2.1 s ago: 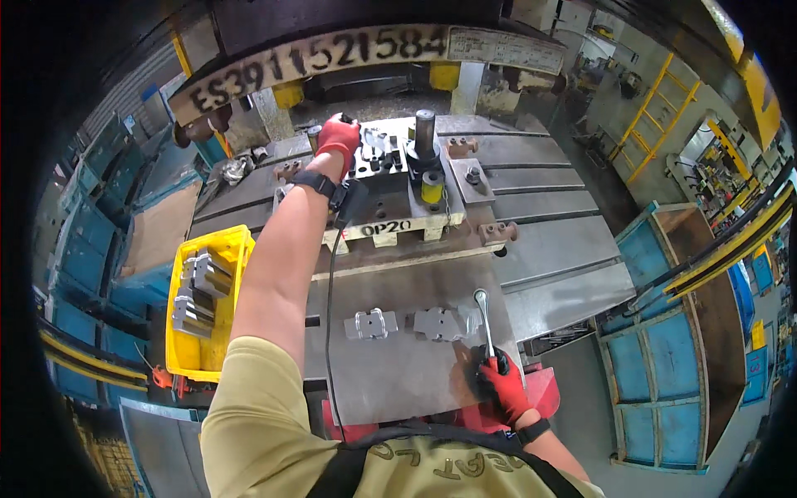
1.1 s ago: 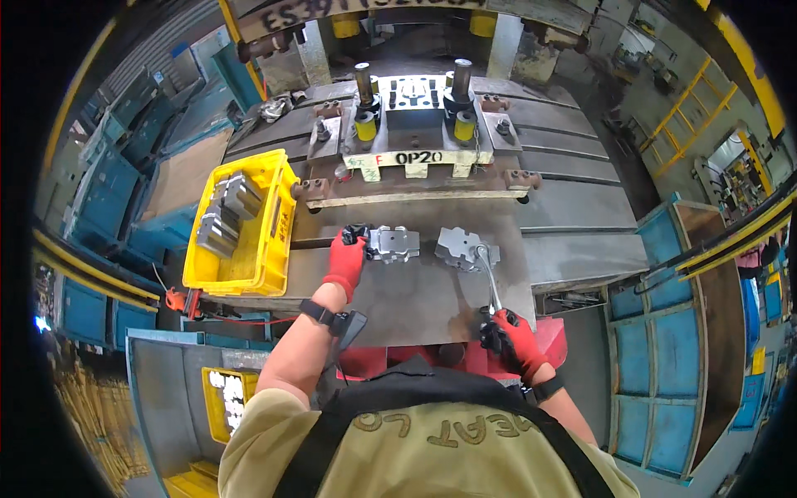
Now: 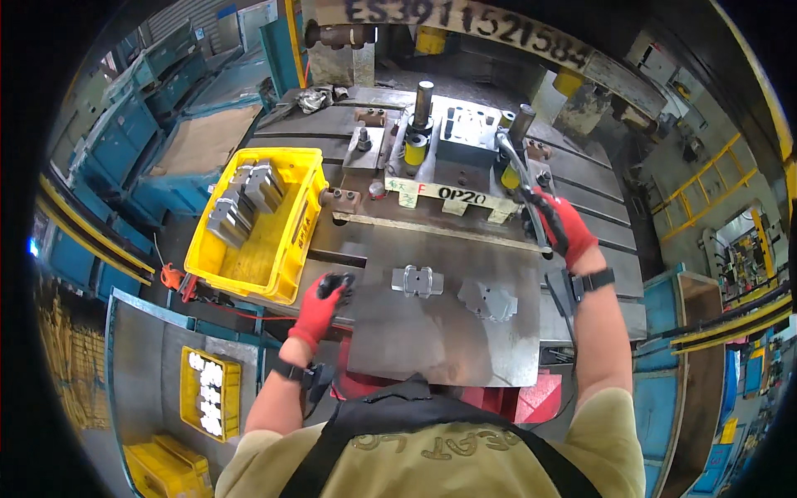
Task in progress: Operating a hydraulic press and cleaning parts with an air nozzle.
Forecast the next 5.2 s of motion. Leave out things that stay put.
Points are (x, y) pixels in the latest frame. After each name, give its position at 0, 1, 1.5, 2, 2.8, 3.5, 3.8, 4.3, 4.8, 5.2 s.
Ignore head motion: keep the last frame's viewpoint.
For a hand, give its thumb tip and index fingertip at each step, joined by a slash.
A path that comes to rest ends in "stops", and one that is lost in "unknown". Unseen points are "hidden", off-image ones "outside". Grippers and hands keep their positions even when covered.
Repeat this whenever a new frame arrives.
long silver magnetic pickup tool with black grip: (522, 178) (540, 170) (572, 391) hidden hidden (521, 316) (506, 323) (511, 322) (499, 336) (513, 326)
small black magnetic gripper: (334, 285) (310, 345) hidden hidden hidden (414, 126) (426, 106) (432, 104) (366, 243) (379, 256)
notched metal plate: (471, 127) (467, 118) (467, 118) (467, 118) (467, 118) (467, 118) (467, 118) (472, 121) (410, 258) (418, 271)
left hand: (354, 291)/(351, 279) (330, 340)/(329, 340) (350, 368)/(354, 364) (346, 359)/(345, 348) (335, 358)/(336, 354) (434, 138)/(427, 132) (458, 125)/(436, 115) (452, 113)/(444, 112) (385, 248)/(387, 248) (401, 270)/(383, 244)
right hand: (544, 203)/(536, 212) (553, 204)/(549, 204) (569, 393)/(559, 399) (528, 397)/(525, 394) (537, 400)/(534, 400) (522, 344)/(516, 343) (505, 356)/(508, 350) (511, 356)/(511, 357) (503, 364)/(503, 366) (518, 357)/(515, 357)

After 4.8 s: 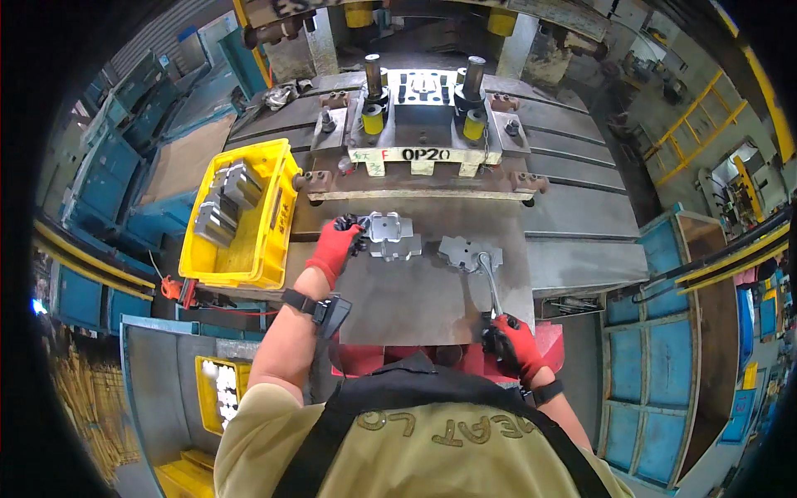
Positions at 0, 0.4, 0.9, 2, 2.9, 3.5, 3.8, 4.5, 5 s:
long silver magnetic pickup tool with black grip: (494, 295) (507, 283) (492, 164) (497, 114) (556, 340) (552, 338) (550, 337) (542, 278) (520, 294)
small black magnetic gripper: (349, 224) (364, 235) (368, 243) (332, 352) hidden hidden hidden (366, 102) (401, 58)
notched metal plate: (387, 228) (398, 240) stops
notched metal plate: (466, 253) (466, 241) (424, 126) (419, 84) stops
left hand: (368, 226)/(370, 226) (388, 245)/(367, 223) (390, 250)/(372, 227) (348, 349)/(345, 355) (354, 342)/(356, 338) (357, 331)/(359, 324) (356, 338)/(358, 330) (387, 114)/(380, 103) (420, 66)/(409, 67)
right hand: (502, 323)/(503, 326) (516, 314)/(514, 314) (516, 186)/(508, 194) (515, 138)/(510, 139) (549, 350)/(542, 358) (545, 347)/(538, 358) (545, 347)/(539, 354) (537, 309)/(535, 312) (511, 325)/(513, 326)

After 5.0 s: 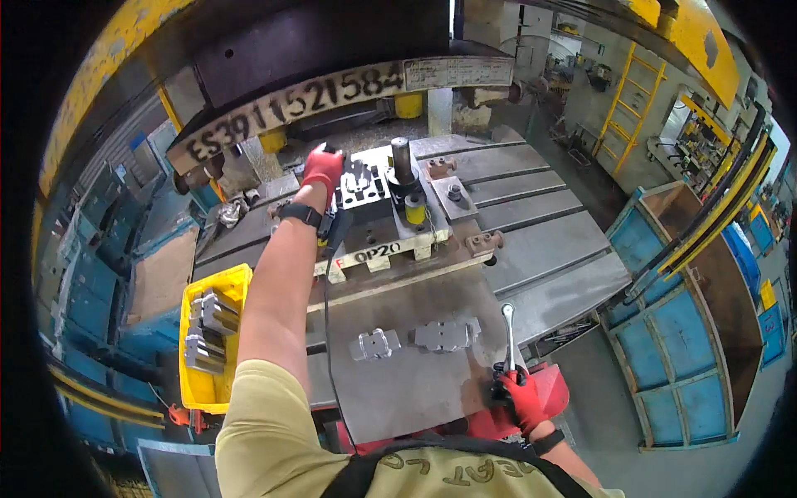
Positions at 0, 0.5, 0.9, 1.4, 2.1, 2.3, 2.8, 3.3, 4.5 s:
long silver magnetic pickup tool with black grip: (511, 345) (480, 358) (487, 346) (467, 292) (414, 185) (411, 185) (407, 199) (394, 184) hidden
small black magnetic gripper: (333, 151) (329, 289) (337, 325) (341, 339) (334, 446) (347, 441) (347, 430) (354, 437) hidden
notched metal plate: (357, 173) (373, 304) (372, 341) (372, 348) stops
notched metal plate: (442, 336) (442, 336) (438, 324) (402, 276) (359, 185) (359, 186) (350, 185) stops
left hand: (352, 155)/(343, 158) (351, 294)/(355, 288) (357, 328)/(358, 321) (365, 342)/(344, 326) (341, 434)/(347, 433) (358, 432)/(362, 431) (369, 423)/(364, 425) (371, 430)/(370, 431) (372, 426)/(369, 417)
right hand: (511, 376)/(513, 376) (495, 385)/(496, 389) (502, 371)/(503, 376) (492, 317)/(486, 325) (435, 196)/(431, 204) (428, 198)/(432, 206) (427, 210)/(432, 221) (414, 195)/(406, 199) (546, 389)/(545, 389)

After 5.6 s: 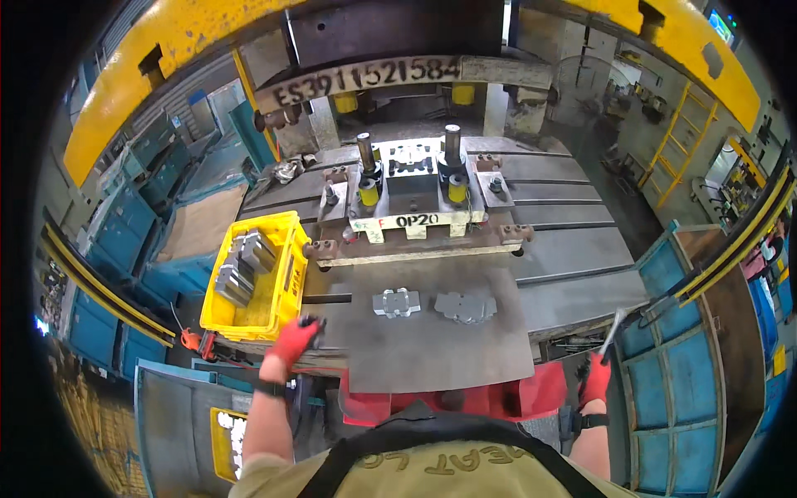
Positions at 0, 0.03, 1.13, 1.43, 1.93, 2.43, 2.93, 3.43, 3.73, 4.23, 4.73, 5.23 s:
long silver magnetic pickup tool with black grip: (610, 339) (601, 332) (518, 328) (515, 323) (495, 338) (501, 334) (504, 333) (503, 329) (504, 325) (508, 331) (516, 328) (521, 318)
small black magnetic gripper: (309, 324) (314, 307) (385, 141) (372, 225) (371, 293) (380, 303) (368, 307) (378, 323) (382, 333) (389, 335) (399, 337) (399, 337)
notched metal plate: (410, 156) (410, 156) (413, 141) (414, 226) (400, 299) stops
notched metal plate: (466, 306) (466, 306) (466, 306) (466, 306) (466, 306) (458, 300) (467, 302) (468, 301) (462, 293) (472, 304) (476, 303) (482, 287)
left hand: (333, 326)/(334, 324) (335, 311)/(337, 307) (402, 151)/(398, 139) (389, 236)/(388, 224) (389, 299)/(385, 288) (400, 309)/(389, 293) (387, 314)/(374, 297) (397, 331)/(386, 314) (399, 340)/(390, 324) (409, 341)/(402, 327) (417, 343)/(411, 329) (415, 344)/(409, 330)
right hand: (603, 356)/(598, 360) (596, 350)/(591, 353) (524, 355)/(517, 356) (521, 353)/(517, 356) (504, 363)/(505, 369) (512, 360)/(513, 362) (515, 361)/(522, 361) (512, 354)/(524, 356) (514, 354)/(520, 356) (519, 357)/(528, 358) (525, 352)/(530, 355) (526, 344)/(531, 346)

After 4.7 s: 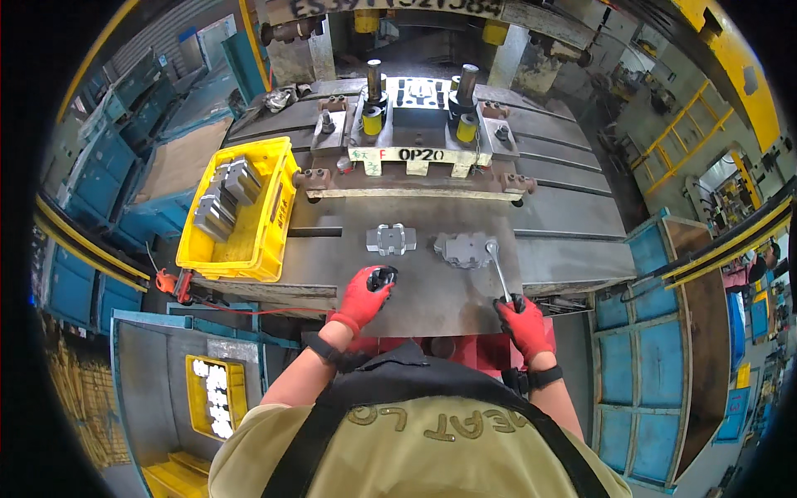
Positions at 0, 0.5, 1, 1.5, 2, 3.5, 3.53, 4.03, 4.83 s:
long silver magnetic pickup tool with black grip: (502, 279) (510, 269) (496, 173) (465, 113) (459, 110) hidden hidden hidden (510, 279)
small black magnetic gripper: (382, 278) (381, 278) (305, 314) (327, 353) (324, 340) hidden hidden hidden (392, 94)
notched metal plate: (466, 249) (475, 232) (446, 135) (430, 105) (422, 98) (417, 91) stops
left hand: (400, 286)/(395, 270) (398, 286)/(393, 271) (323, 310)/(321, 304) (345, 353)/(339, 353) (343, 341)/(335, 341) (346, 339)/(342, 334) (345, 339)/(342, 334) (341, 347)/(344, 344) (420, 100)/(397, 99)
right hand: (509, 305)/(513, 309) (513, 297)/(518, 300) (515, 191)/(500, 200) (480, 123)/(477, 130) (472, 122)/(468, 131) (522, 356)/(523, 358) (522, 356)/(523, 358) (533, 360)/(532, 364) (512, 307)/(509, 308)

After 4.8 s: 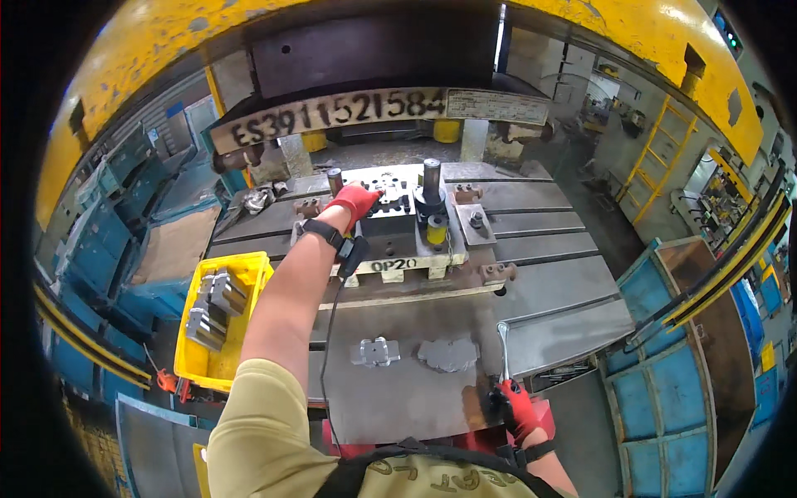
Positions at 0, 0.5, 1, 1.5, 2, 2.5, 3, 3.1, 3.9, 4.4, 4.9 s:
long silver magnetic pickup tool with black grip: (506, 357) (502, 361) (504, 354) (483, 372) (490, 350) (439, 206) (427, 207) (426, 207) (605, 381) hidden hidden
small black magnetic gripper: (364, 189) (359, 170) (349, 259) (348, 326) (352, 335) (311, 375) (312, 431) (320, 429) hidden hidden hidden
notched metal plate: (390, 189) (387, 185) (389, 280) (377, 340) (375, 352) stops
notched metal plate: (448, 354) (448, 354) (448, 354) (448, 354) (446, 322) (393, 191) (390, 192) (388, 193) (386, 187) stops
left hand: (391, 193)/(369, 193) (378, 176)/(368, 175) (370, 271)/(374, 263) (364, 335)/(363, 328) (371, 343)/(363, 328) (323, 370)/(328, 363) (327, 428)/(330, 425) (338, 428)/(337, 425) (357, 439)/(366, 440) (354, 434)/(359, 432) (352, 432)/(355, 430)
right hand: (511, 384)/(508, 385) (507, 390)/(507, 393) (509, 382)/(509, 384) (499, 395)/(495, 396) (507, 376)/(500, 381) (464, 222)/(457, 236) (445, 216)/(441, 228) (444, 218)/(441, 225) (595, 394)/(591, 402) (541, 435)/(544, 433) (541, 430)/(541, 427)

